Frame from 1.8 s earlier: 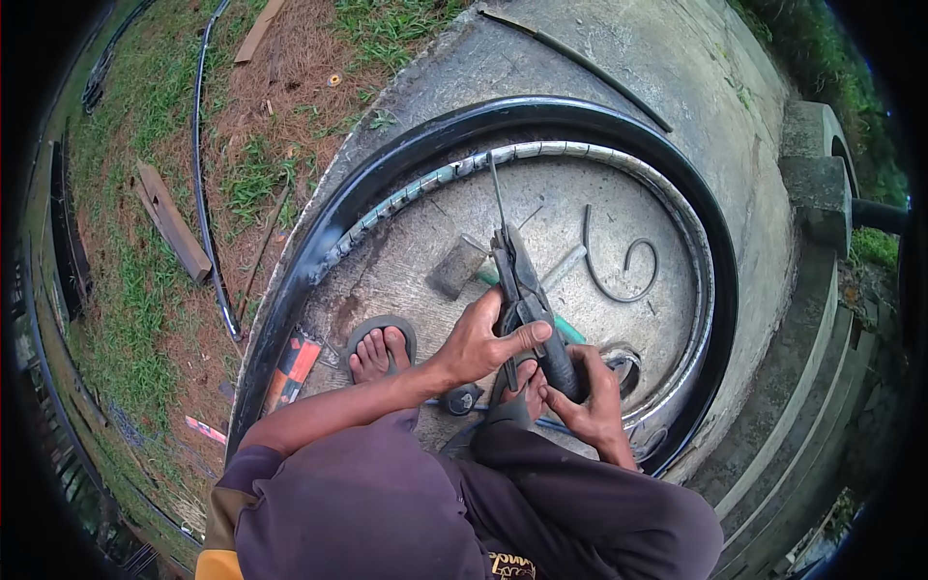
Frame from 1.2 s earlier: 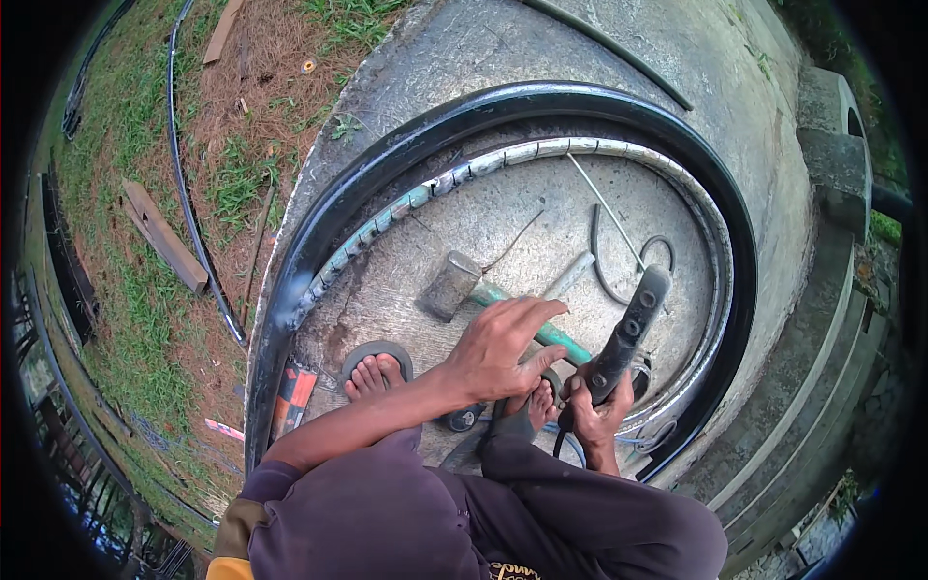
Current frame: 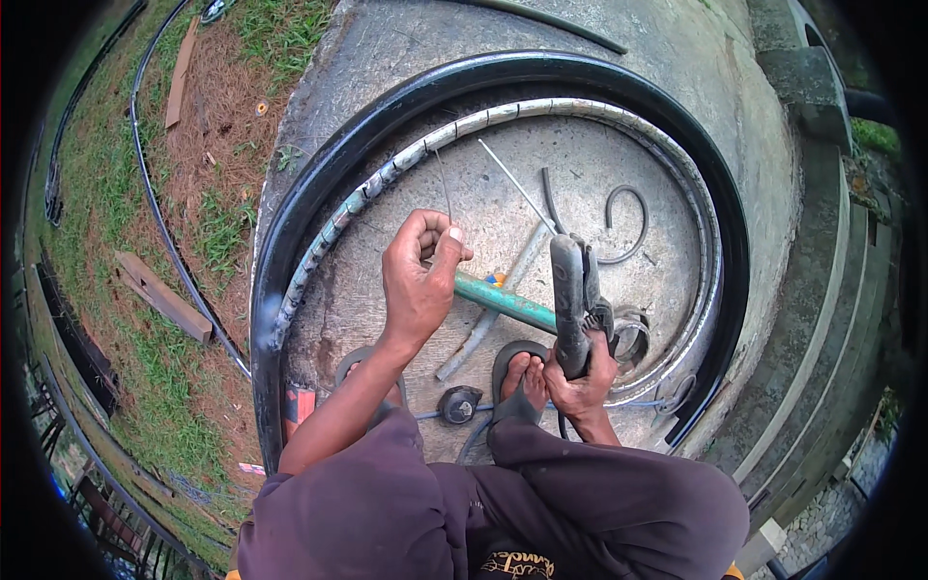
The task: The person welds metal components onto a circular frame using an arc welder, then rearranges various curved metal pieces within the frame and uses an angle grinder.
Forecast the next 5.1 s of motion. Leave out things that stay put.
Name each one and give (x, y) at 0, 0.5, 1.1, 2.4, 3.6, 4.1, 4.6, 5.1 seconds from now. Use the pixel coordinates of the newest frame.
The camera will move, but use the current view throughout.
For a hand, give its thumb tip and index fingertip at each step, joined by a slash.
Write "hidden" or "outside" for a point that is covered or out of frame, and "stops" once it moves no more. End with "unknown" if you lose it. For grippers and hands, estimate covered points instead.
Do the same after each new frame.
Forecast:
welding electrode holder: (574, 302) (571, 301) (550, 295) (540, 282) (540, 282) (564, 285) (535, 283) (531, 280)
thin bent filler wire: (447, 200) (458, 194) (454, 206) (464, 190) (462, 185) (463, 190) stops
right hand: (553, 349)/(574, 333) (549, 348)/(568, 331) (538, 346)/(559, 321) (531, 341)/(554, 311) (529, 334)/(551, 309) (538, 334)/(562, 310) (529, 337)/(549, 312) (526, 335)/(548, 309)

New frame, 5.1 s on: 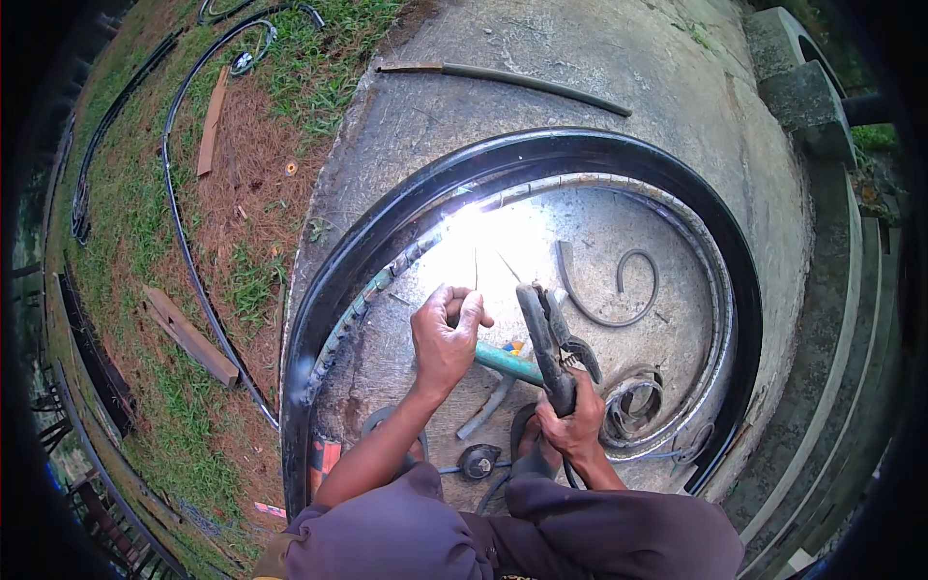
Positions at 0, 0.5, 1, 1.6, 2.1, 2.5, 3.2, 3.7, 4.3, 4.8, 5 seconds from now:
welding electrode holder: (547, 345) (572, 340) (577, 333) (568, 333) (565, 335) (580, 336) (572, 336) (566, 334) (576, 341) (579, 330) (570, 335)
thin bent filler wire: (476, 268) (503, 259) (505, 246) (500, 251) (501, 249) (515, 251) (500, 249) stops
left hand: (477, 295)/(479, 301) (500, 293)/(499, 298) (502, 275)/(502, 279) (499, 280)/(498, 283) (498, 279)/(498, 281) (512, 284)/(511, 289) (503, 278)/(503, 283) (501, 276)/(500, 281) (497, 274)/(502, 281) (500, 283)/(505, 280) (500, 284)/(505, 278)
right hand: (542, 396)/(562, 372) (556, 390)/(577, 371) (561, 382)/(582, 366) (555, 384)/(577, 363) (554, 384)/(575, 362) (561, 383)/(583, 364) (560, 384)/(582, 362) (555, 383)/(576, 364) (558, 390)/(556, 371) (571, 380)/(594, 354) (566, 383)/(587, 356)

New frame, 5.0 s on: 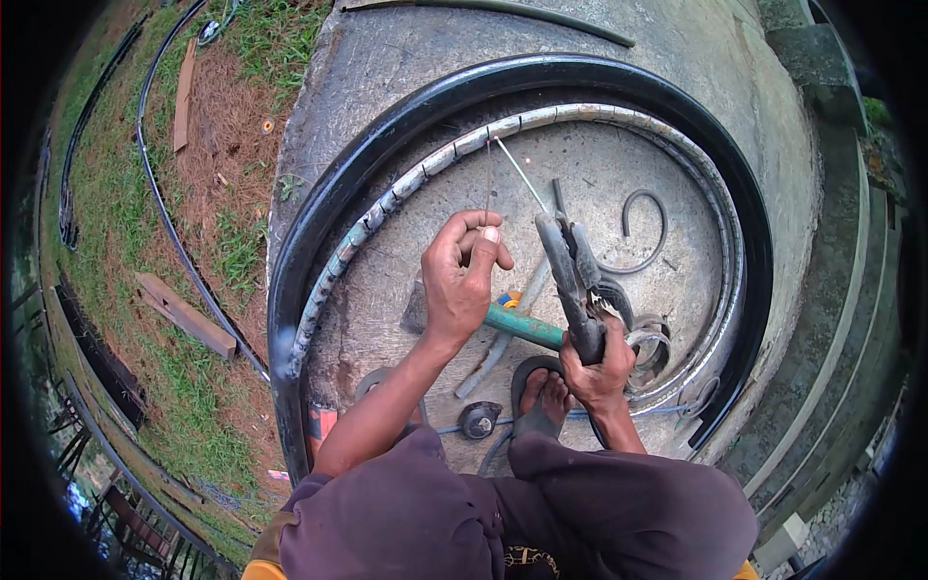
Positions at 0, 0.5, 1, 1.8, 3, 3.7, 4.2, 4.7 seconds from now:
welding electrode holder: (573, 284) (565, 287) (591, 276) (587, 269) (610, 267) (607, 260) (604, 260) (642, 273)
thin bent filler wire: (487, 191) (486, 196) (518, 193) (519, 179) (549, 181) (552, 169) (551, 167) (520, 207)
left hand: (492, 231)/(498, 224) (490, 234)/(495, 224) (522, 237)/(521, 228) (525, 214)/(525, 204) (554, 218)/(549, 204) (557, 203)/(552, 192) (553, 200)/(550, 190) (521, 244)/(515, 218)
right hand: (569, 338)/(592, 308) (562, 344)/(586, 309) (573, 333)/(598, 303) (573, 327)/(596, 301) (583, 323)/(609, 300) (583, 317)/(607, 299) (581, 318)/(607, 293) (596, 327)/(622, 307)

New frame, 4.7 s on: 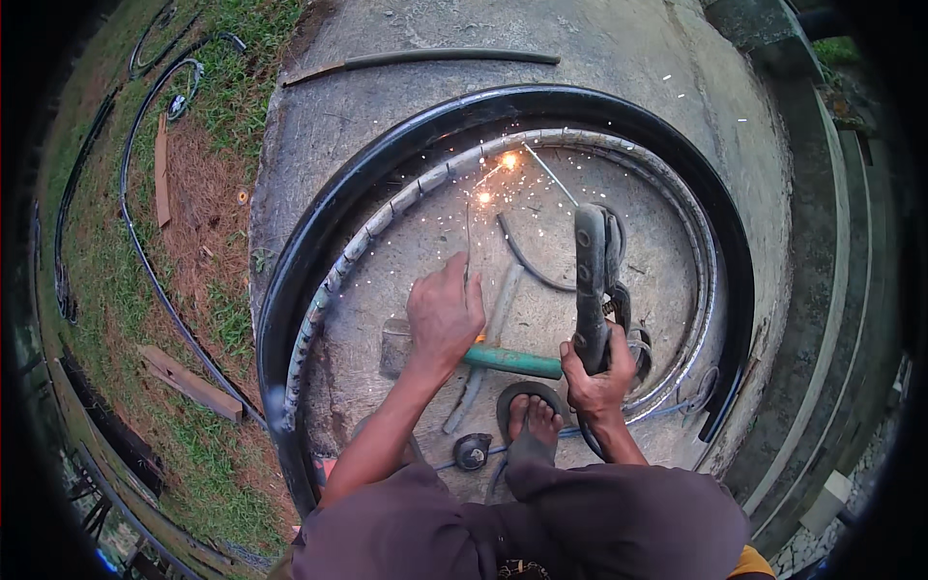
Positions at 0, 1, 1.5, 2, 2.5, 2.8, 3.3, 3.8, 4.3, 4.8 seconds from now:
welding electrode holder: (593, 287) (695, 455) (686, 425) (702, 460) (665, 458) (668, 457) (686, 465) stops
thin bent filler wire: (468, 246) (447, 246) stops
silver notched spiral pipe: (594, 139) (594, 139) (594, 139) (594, 139) (594, 139) (594, 139) (612, 134) (623, 142) (602, 131) (598, 129)
left hand: (477, 281)/(466, 257) (581, 421)/(592, 400) (548, 404)/(556, 379) (602, 377)/(614, 335) (584, 348)/(590, 331) (586, 350)/(594, 332) (582, 348)/(588, 330) (609, 336)/(626, 315) (595, 335)/(620, 310) (600, 342)/(617, 314)
right hand: (563, 347)/(586, 323) (614, 451)/(645, 436) (618, 411)/(626, 403) (694, 434)/(690, 435) (664, 443)/(652, 443) (666, 447)/(668, 459) (670, 353)/(684, 351) stops

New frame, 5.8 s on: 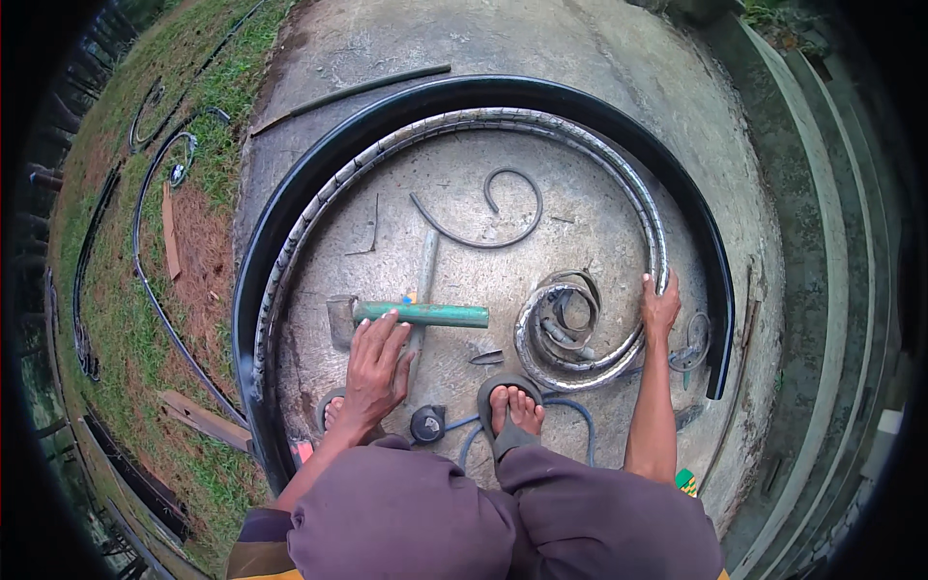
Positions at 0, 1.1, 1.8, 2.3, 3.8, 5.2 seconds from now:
silver notched spiral pipe: (508, 117) (512, 131) (526, 146) (521, 140) (482, 118) (521, 118)
left hand: (407, 356)/(405, 326) (383, 411)/(381, 386) (383, 410)/(384, 389) (384, 410)/(385, 389) (194, 351)/(209, 341) (274, 459)/(253, 449)
right hand: (648, 273)/(668, 267) (667, 281)/(678, 286) (677, 285)/(693, 288) (677, 285)/(690, 291) (647, 283)/(660, 279) (653, 301)/(662, 298)

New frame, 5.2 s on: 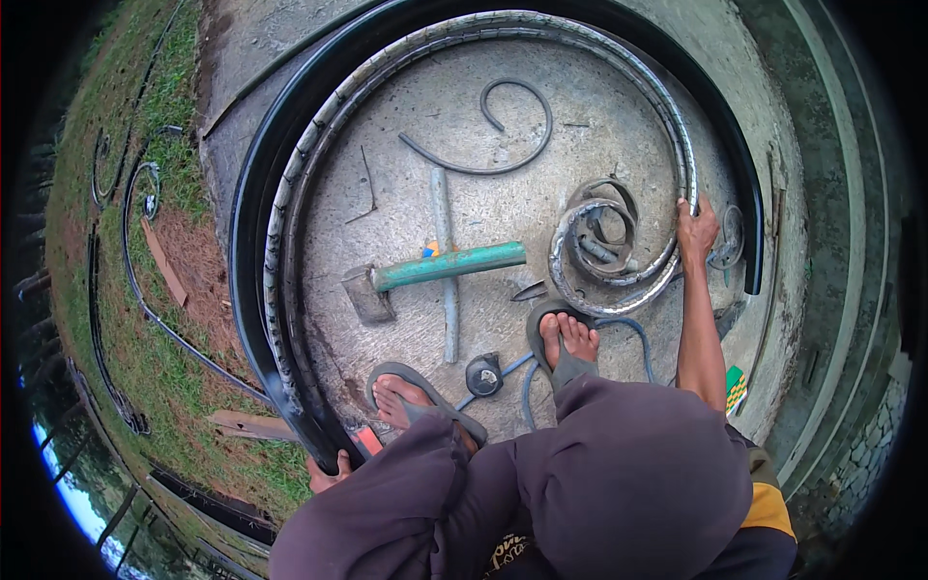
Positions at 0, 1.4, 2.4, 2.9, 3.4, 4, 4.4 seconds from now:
silver notched spiral pipe: (500, 23) (419, 43) (565, 29) (577, 29) (608, 44) (637, 48) (637, 48)
left hand: (337, 453)/(313, 449) (351, 447)/(326, 438) (330, 415)/(305, 405) (322, 413)/(297, 403) (316, 370)/(292, 359) (418, 173)/(429, 110) (579, 314)/(607, 299)
right hand: (682, 198)/(690, 194) (694, 191)/(707, 185) (671, 197)/(682, 188) (667, 196)/(679, 189) (665, 197)/(685, 186) (705, 337)/(734, 323) (657, 441)/(683, 434)

